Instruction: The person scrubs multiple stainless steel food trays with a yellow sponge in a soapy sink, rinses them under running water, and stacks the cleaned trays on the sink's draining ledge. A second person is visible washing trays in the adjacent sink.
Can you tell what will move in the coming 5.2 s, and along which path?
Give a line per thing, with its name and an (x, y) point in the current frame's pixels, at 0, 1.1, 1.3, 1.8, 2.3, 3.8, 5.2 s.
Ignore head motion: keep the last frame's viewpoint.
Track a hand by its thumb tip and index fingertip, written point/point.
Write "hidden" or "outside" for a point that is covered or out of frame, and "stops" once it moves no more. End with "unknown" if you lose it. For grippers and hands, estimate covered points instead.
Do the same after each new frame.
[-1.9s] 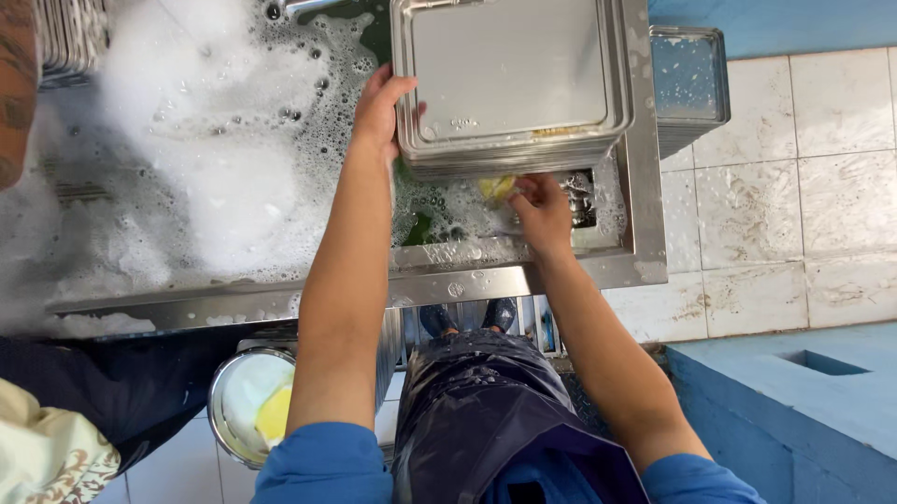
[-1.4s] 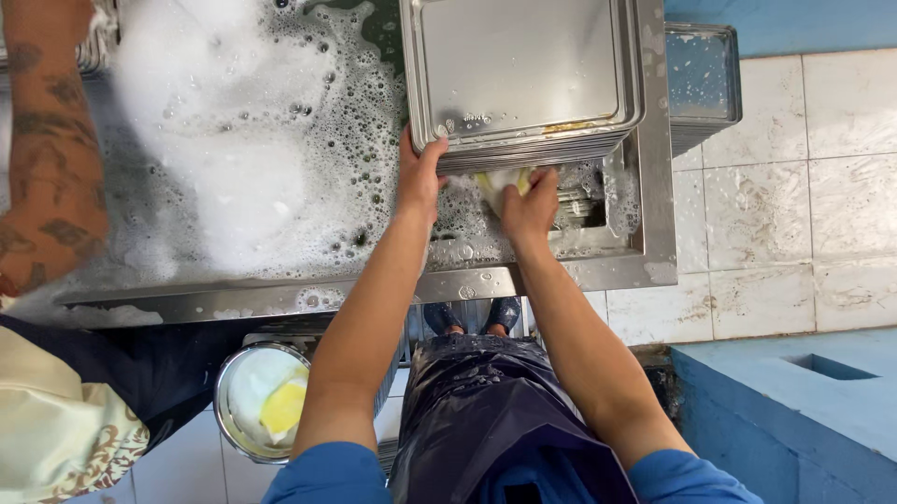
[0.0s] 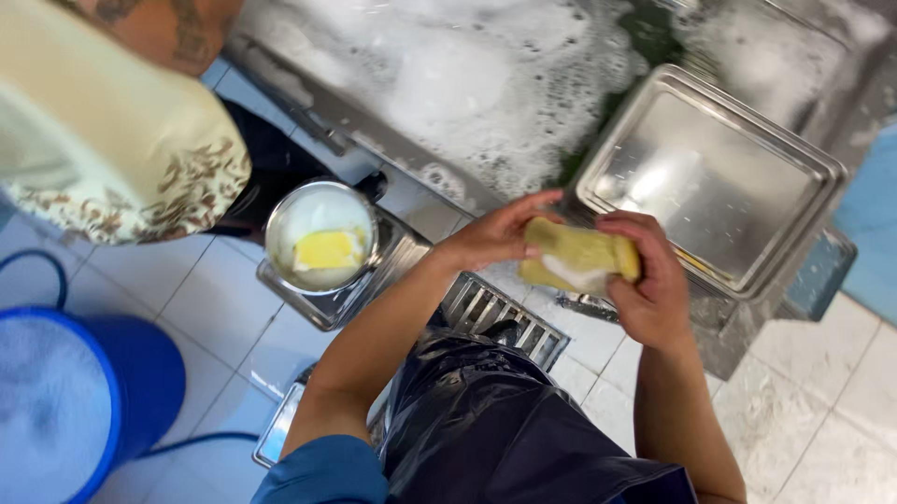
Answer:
yellow sponge: (577, 258) (533, 176) (702, 208) (705, 247) (818, 305) (847, 251) (852, 248)
steel tray: (708, 179) (708, 179) (708, 179) outside outside (819, 270) outside
left hand: (539, 252)/(559, 193) (510, 204)/(522, 164) (657, 189)/(688, 140) (744, 127)/(775, 102) (793, 134)/(835, 110) (737, 282)/(785, 241) (778, 162)/(791, 147)
right hand: (618, 281)/(604, 229) (554, 188)/(556, 155) (724, 237)/(763, 218) (703, 283)/(703, 260) (803, 322)/(811, 307) (793, 278)/(856, 245) (795, 253)/(852, 233)

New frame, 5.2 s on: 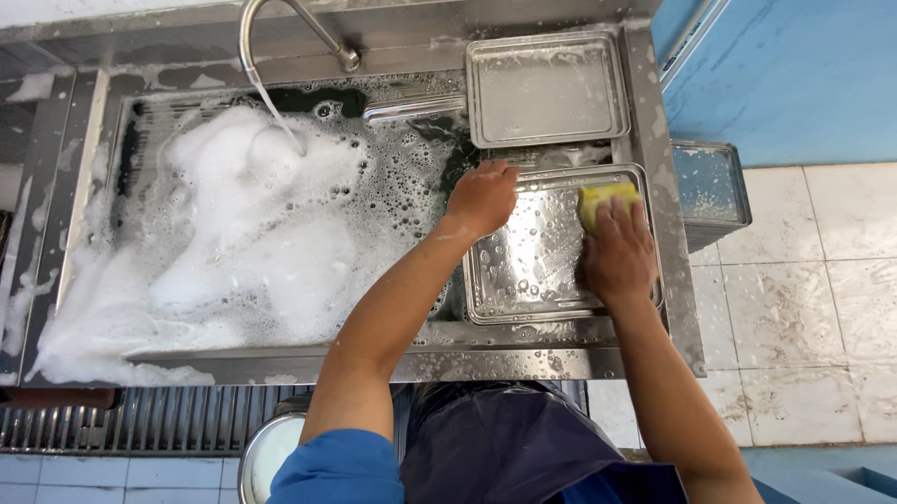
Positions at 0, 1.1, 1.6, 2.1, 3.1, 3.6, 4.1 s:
yellow sponge: (607, 206) (672, 260) (575, 218) (545, 180) (510, 254) (515, 268) (694, 224)
steel tray: (558, 244) (575, 200) (568, 229) (571, 232) (542, 88) stops
steel tray: hidden (555, 256) (555, 256) (555, 256) (553, 249) (554, 245) (561, 228)
left hand: (513, 189)/(513, 174) (507, 140)/(507, 134) (540, 266)/(539, 227) (504, 177)/(492, 197) (508, 188)/(502, 183) (496, 180)/(502, 168) (570, 299)/(577, 285)
right hand: (582, 233)/(598, 197) (684, 267)/(684, 238) (566, 268)/(557, 233) (540, 227)/(526, 195) (503, 306)/(507, 263) (523, 314)/(515, 284) (702, 250)/(717, 208)

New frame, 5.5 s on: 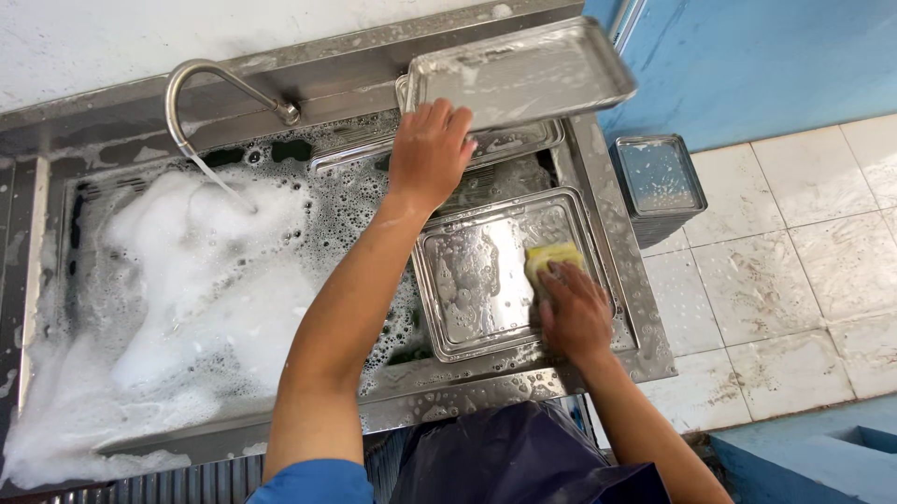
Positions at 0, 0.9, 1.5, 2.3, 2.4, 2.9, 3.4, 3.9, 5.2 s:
yellow sponge: (554, 266) (461, 292) (632, 224) (475, 285) (525, 286) (519, 215) (538, 210) (579, 274) (510, 296)
steel tray: (519, 77) (475, 106) (475, 106) (475, 106) (475, 106) hidden hidden hidden hidden
steel tray: (510, 274) (511, 264) (505, 242) (541, 239) (557, 198) (468, 116) stops
steel tray: hidden hidden hidden hidden (519, 282) (496, 272) (507, 264) (511, 266) (553, 155)
left hand: (479, 145)/(468, 124) (459, 212)/(459, 199) (520, 345)/(538, 317) (473, 202)/(469, 214) (483, 203)/(467, 200) (449, 205)/(439, 198) (477, 210)/(460, 215) (453, 209)/(452, 190) (466, 188)/(445, 192)
right hand: (546, 300)/(543, 272) (473, 345)/(458, 313) (638, 253)/(650, 207) (491, 324)/(469, 292) (532, 335)/(517, 296) (498, 246)/(506, 210) (492, 258)/(519, 208) (595, 305)/(579, 276) (523, 339)/(508, 306)

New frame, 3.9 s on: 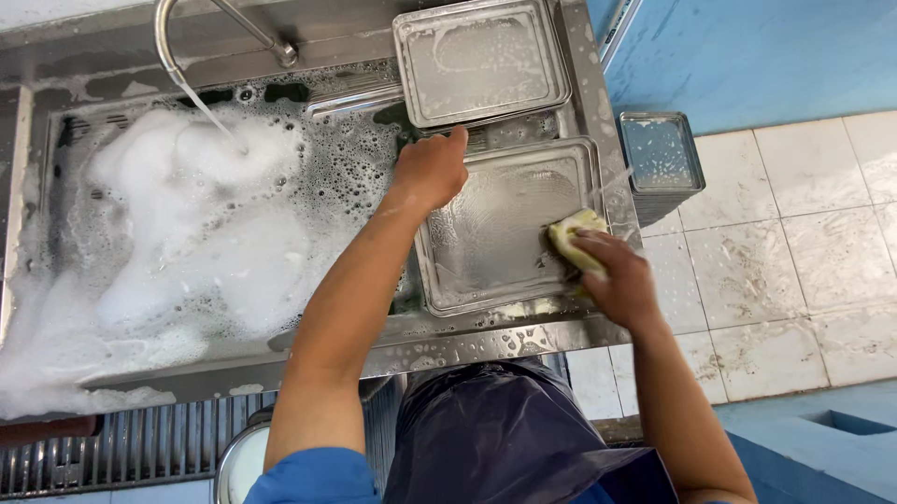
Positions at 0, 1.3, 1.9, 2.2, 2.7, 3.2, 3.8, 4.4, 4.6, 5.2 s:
yellow sponge: (577, 239) (506, 256) (472, 196) (558, 184) (576, 253) (558, 198) (448, 244) (543, 213) (522, 178) (477, 184)
steel tray: (510, 224) (563, 109) (494, 60) (494, 60) (494, 60) (494, 60) (494, 60) hidden hidden hidden
steel tray: hidden (505, 234) (505, 231) (509, 231) (508, 217) (498, 238) (520, 226) (509, 55) (494, 45) (494, 45)
left hand: (454, 163)/(455, 144) (470, 142)/(447, 145) (456, 186)/(449, 176) (479, 181)/(463, 162) (460, 149)/(463, 138) (535, 300)/(543, 283) (473, 159)/(449, 198) (458, 132)/(452, 108) (458, 183)/(451, 172) (455, 166)/(454, 159)
right hand: (591, 272)/(578, 241) (516, 300)/(504, 265) (430, 258)/(446, 207) (518, 225)/(551, 177) (589, 273)/(581, 244) (553, 233)/(551, 199) (455, 295)/(434, 258) (532, 260)/(528, 221) (487, 225)/(501, 183) (450, 232)/(449, 202)

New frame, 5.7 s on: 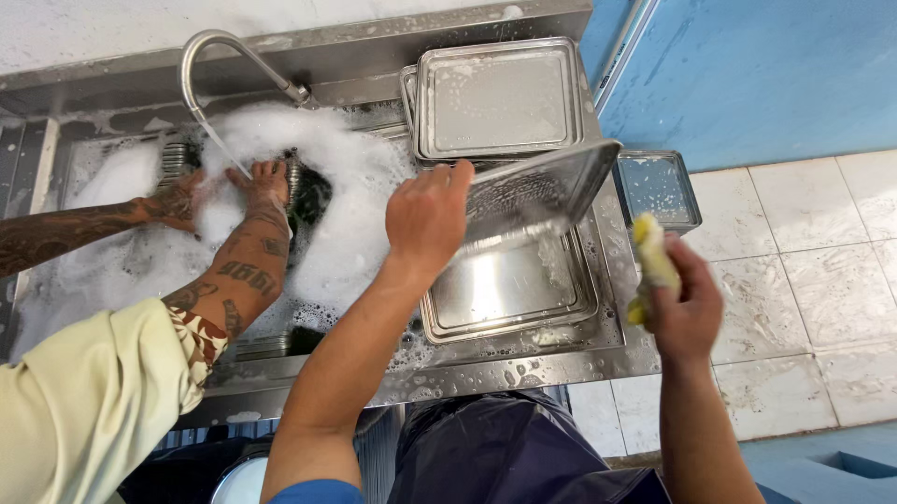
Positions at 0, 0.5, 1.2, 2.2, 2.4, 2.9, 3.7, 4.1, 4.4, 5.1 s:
yellow sponge: (652, 266) (511, 294) (480, 296) (470, 279) (552, 233) (548, 281) (491, 292) (457, 289) (574, 248) (451, 275)
steel tray: (521, 200) (536, 258) (547, 259) (491, 115) (491, 115) (491, 115) (491, 115) (491, 115) (491, 115) hidden
steel tray: (506, 272) hidden hidden (506, 270) (508, 269) (500, 252) (524, 298) (531, 267) (562, 120) (489, 108)
left hand: (457, 189)/(461, 182) (498, 263)/(484, 226) (522, 215)/(481, 191) (475, 219)/(461, 213) (482, 215)/(466, 209) (449, 197)/(446, 183) (487, 240)/(463, 236) (466, 203)/(460, 237) (481, 153)/(448, 168) (501, 197)/(479, 191)
right hand: (655, 273)/(665, 247) (514, 331)/(497, 299) (478, 336)/(458, 311) (460, 334)/(463, 290) (505, 265)/(531, 224) (554, 316)/(541, 287) (504, 333)/(492, 300) (467, 335)/(449, 305) (561, 287)/(556, 254) (451, 319)/(446, 283)

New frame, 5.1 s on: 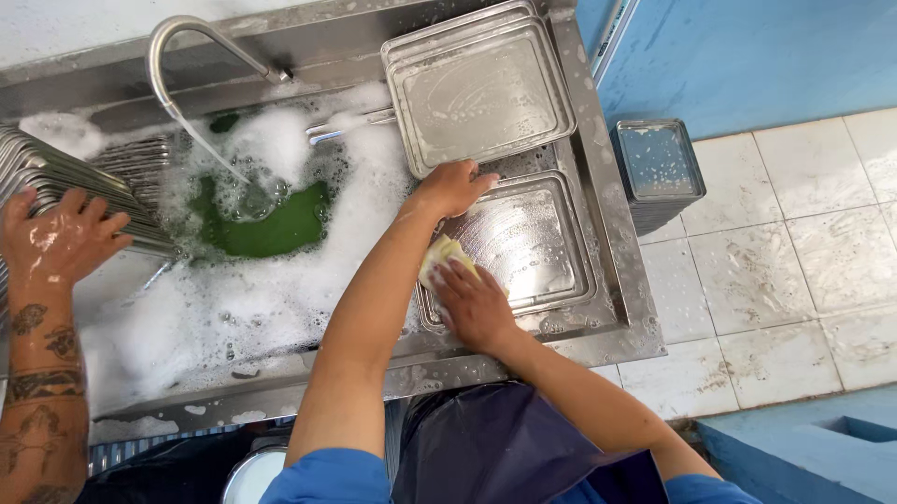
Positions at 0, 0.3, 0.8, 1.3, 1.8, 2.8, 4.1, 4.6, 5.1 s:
yellow sponge: (446, 262) (547, 204) (540, 199) (514, 261) (566, 245) (472, 290) (552, 205) (552, 200) (524, 285)
steel tray: (500, 248) (504, 250) (500, 251) (489, 242) (495, 251) (516, 228) (497, 84) stops
left hand: (494, 180)/(471, 174) (495, 181)/(477, 168) (438, 217)/(417, 195) (429, 254)/(398, 228) (419, 246)/(390, 230) (468, 235)/(436, 206) (456, 179)/(442, 155) (448, 198)/(434, 192) (442, 205)/(433, 197)
right hand: (447, 307)/(440, 270) (521, 244)/(532, 204) (501, 241)/(528, 196) (509, 303)/(504, 282) (573, 254)/(571, 227) (486, 320)/(460, 298) (543, 234)/(541, 208) (513, 242)/(543, 196) (524, 324)/(519, 306)

